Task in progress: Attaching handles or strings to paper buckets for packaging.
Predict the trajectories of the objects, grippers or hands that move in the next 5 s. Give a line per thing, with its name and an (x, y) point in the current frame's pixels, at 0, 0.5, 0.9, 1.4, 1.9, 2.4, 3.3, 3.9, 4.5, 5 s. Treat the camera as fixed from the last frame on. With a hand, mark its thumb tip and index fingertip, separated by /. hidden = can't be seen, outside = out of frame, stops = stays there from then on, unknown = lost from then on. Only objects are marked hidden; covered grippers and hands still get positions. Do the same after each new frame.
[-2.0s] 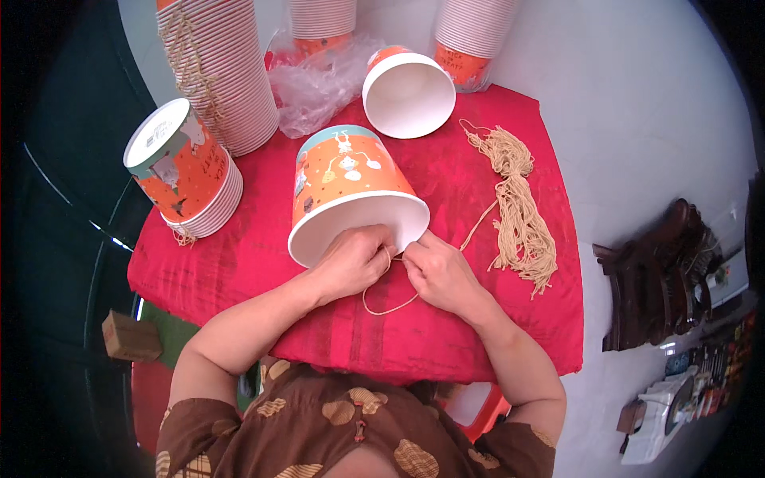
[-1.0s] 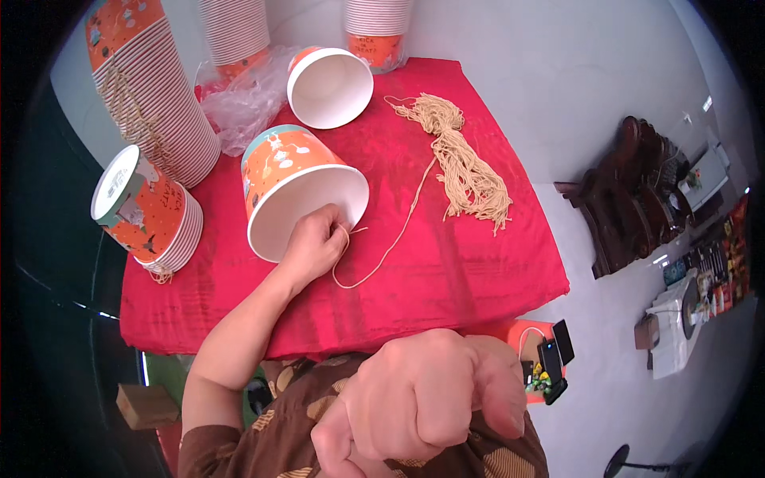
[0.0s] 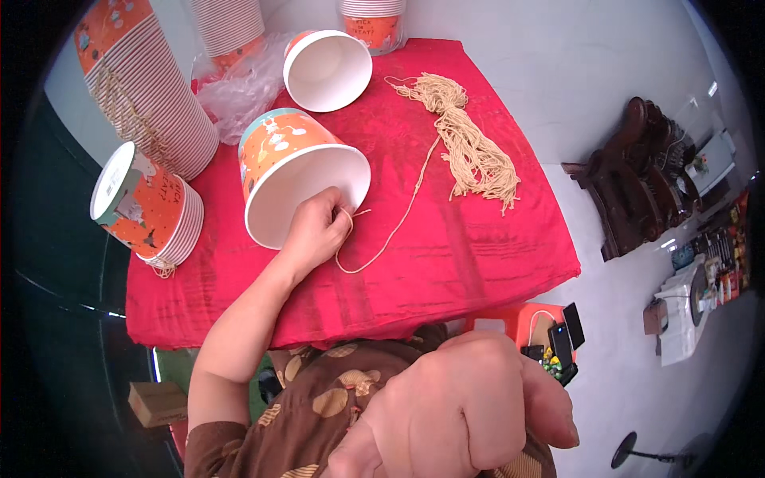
right hand: (598, 441)/(500, 424) (601, 427)/(505, 417) (613, 419)/(508, 411) (610, 409)/(508, 401) (606, 396)/(505, 397) (578, 389)/(491, 398) (605, 393)/(505, 394) (612, 396)/(507, 386) (604, 399)/(501, 384) (603, 384)/(499, 389)

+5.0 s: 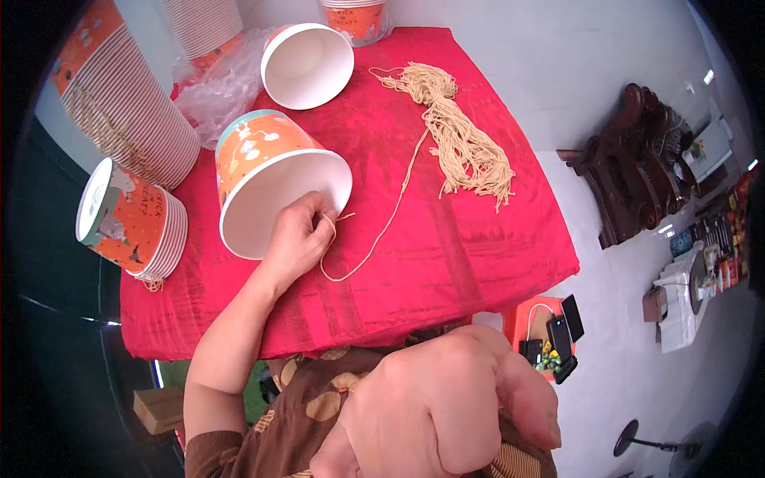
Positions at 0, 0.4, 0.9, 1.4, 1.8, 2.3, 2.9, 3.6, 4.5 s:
orange printed paper bucket: (277, 182) (285, 177) (281, 172) (266, 173) (264, 174) (263, 172) (270, 168) (279, 162) (271, 165)
piece of tan twine: (330, 280) (336, 278) (346, 281) (353, 276) (352, 277) (354, 271) stops
left hand: (329, 214)/(324, 220) (335, 219)/(334, 219) (334, 214)/(329, 216) (317, 200)/(317, 203) (316, 201)/(317, 206) (318, 199)/(318, 208) (322, 198)/(320, 205) (336, 207)/(328, 205) (327, 200)/(325, 203)
right hand: (596, 432)/(487, 425) (372, 332)/(396, 333) (341, 174)/(372, 178) (370, 105)/(351, 146) (390, 116)/(363, 149) (346, 200)/(345, 186) (344, 214)/(346, 211) (344, 198)/(347, 198) (354, 193)/(350, 187)

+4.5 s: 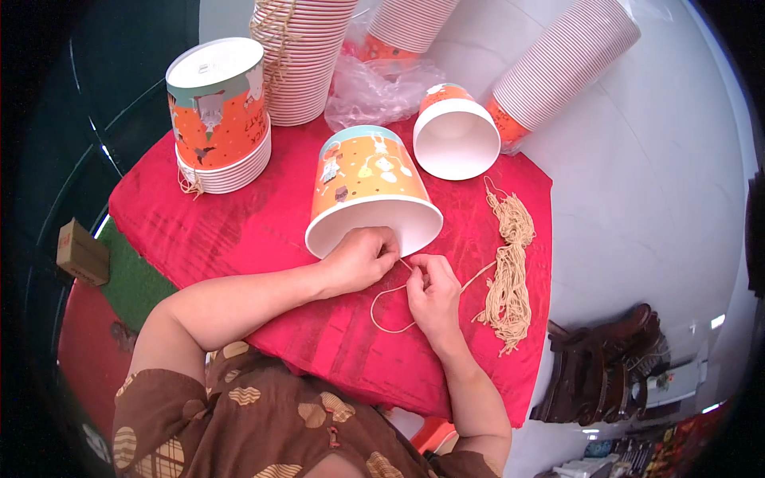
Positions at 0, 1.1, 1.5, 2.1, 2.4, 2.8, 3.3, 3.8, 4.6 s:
right hand: (415, 268)/(416, 261) (401, 265)/(405, 260) (403, 261)/(405, 259) (404, 262)/(406, 265) (402, 265)/(406, 265) (400, 264)/(402, 262) (398, 266)/(401, 262) (399, 264)/(399, 264) (400, 270)/(403, 270)

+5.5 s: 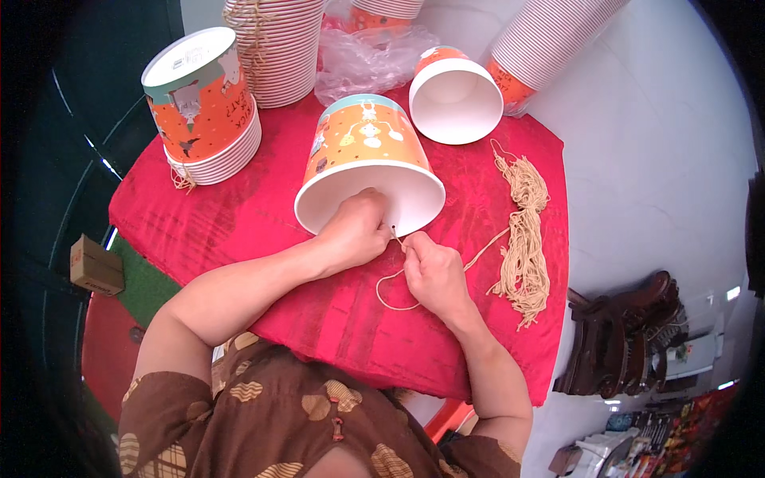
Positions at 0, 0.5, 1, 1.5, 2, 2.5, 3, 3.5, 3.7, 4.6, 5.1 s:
orange printed paper bucket: (368, 165) (367, 163) (375, 173) (461, 196) (442, 188) (408, 125) (386, 111) (416, 147) (411, 144) (385, 133) (401, 143)
piece of tan twine: (379, 299) (378, 297) (394, 298) (430, 287) (429, 287) (446, 187) (361, 170) (389, 199) (387, 194) (366, 182) (372, 182)
left hand: (381, 225)/(376, 220) (382, 225)/(377, 221) (403, 263)/(397, 257) (400, 251)/(367, 255) (385, 229)/(372, 232) (382, 182)/(390, 195) (382, 172)/(399, 195) (401, 205)/(406, 232) (398, 204)/(404, 230) (391, 190)/(409, 222) (395, 199)/(419, 225)
right hand: (411, 249)/(409, 248) (412, 238)/(416, 240) (440, 225)/(443, 225) (519, 223)/(525, 210) (495, 233)/(499, 219) (455, 229)/(458, 223) (441, 230)/(439, 226) (480, 217)/(475, 209) (480, 217)/(477, 206) (450, 228)/(450, 197) (426, 244)/(439, 205)

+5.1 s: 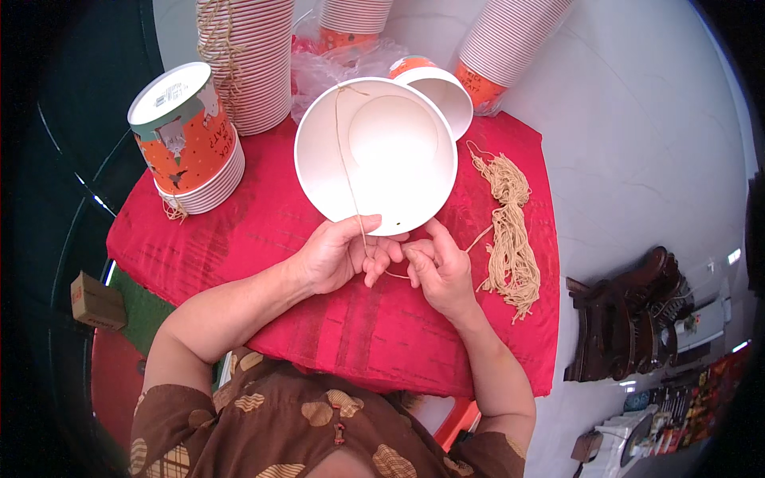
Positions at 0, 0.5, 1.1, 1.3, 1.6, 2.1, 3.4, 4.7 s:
orange printed paper bucket: (375, 157) (379, 161) (376, 156) (374, 156) (366, 152) (377, 164) (391, 175) (391, 174)
piece of tan twine: (353, 197) (355, 201) (350, 197) (348, 195) (344, 193) (346, 204) (353, 211) (366, 208)
left hand: (374, 211)/(402, 233) (378, 218)/(402, 239) (374, 216)/(397, 238) (373, 215)/(396, 238) (366, 208)/(392, 241) (359, 210)/(374, 270) (363, 218)/(376, 281) (375, 227)/(388, 256)
right hand: (410, 250)/(419, 212) (406, 250)/(417, 215) (405, 251)/(403, 234) (403, 252)/(399, 251) (406, 248)/(403, 250) (406, 252)/(404, 260) (399, 255)/(401, 262) (410, 248)/(404, 251)

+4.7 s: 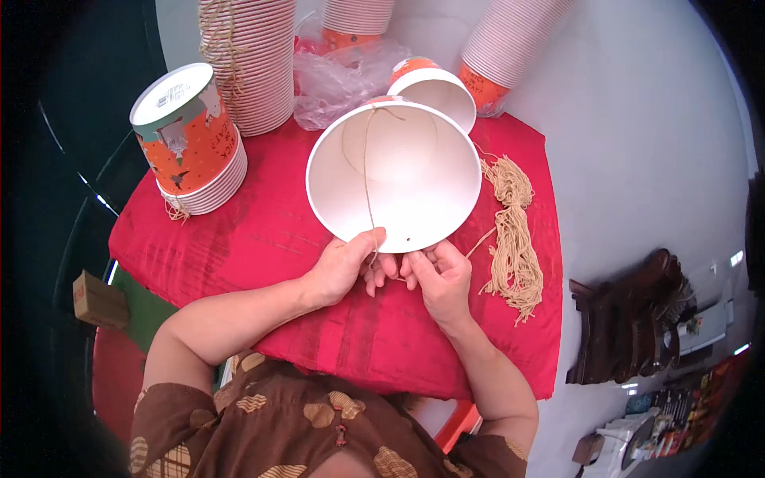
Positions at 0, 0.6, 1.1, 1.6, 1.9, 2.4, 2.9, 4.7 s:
orange printed paper bucket: (393, 176) (400, 177) (405, 173) (374, 158) (375, 158) (351, 144) (376, 164) (390, 174)
piece of tan twine: (368, 209) (376, 211) (380, 213) (344, 199) (346, 199) (333, 197) (340, 204) (352, 212)
left hand: (378, 229)/(391, 258) (378, 229)/(391, 262) (380, 228)/(392, 259) (365, 213)/(398, 233) (370, 215)/(403, 233) (355, 200)/(395, 223) (355, 211)/(360, 273) (364, 223)/(367, 286)

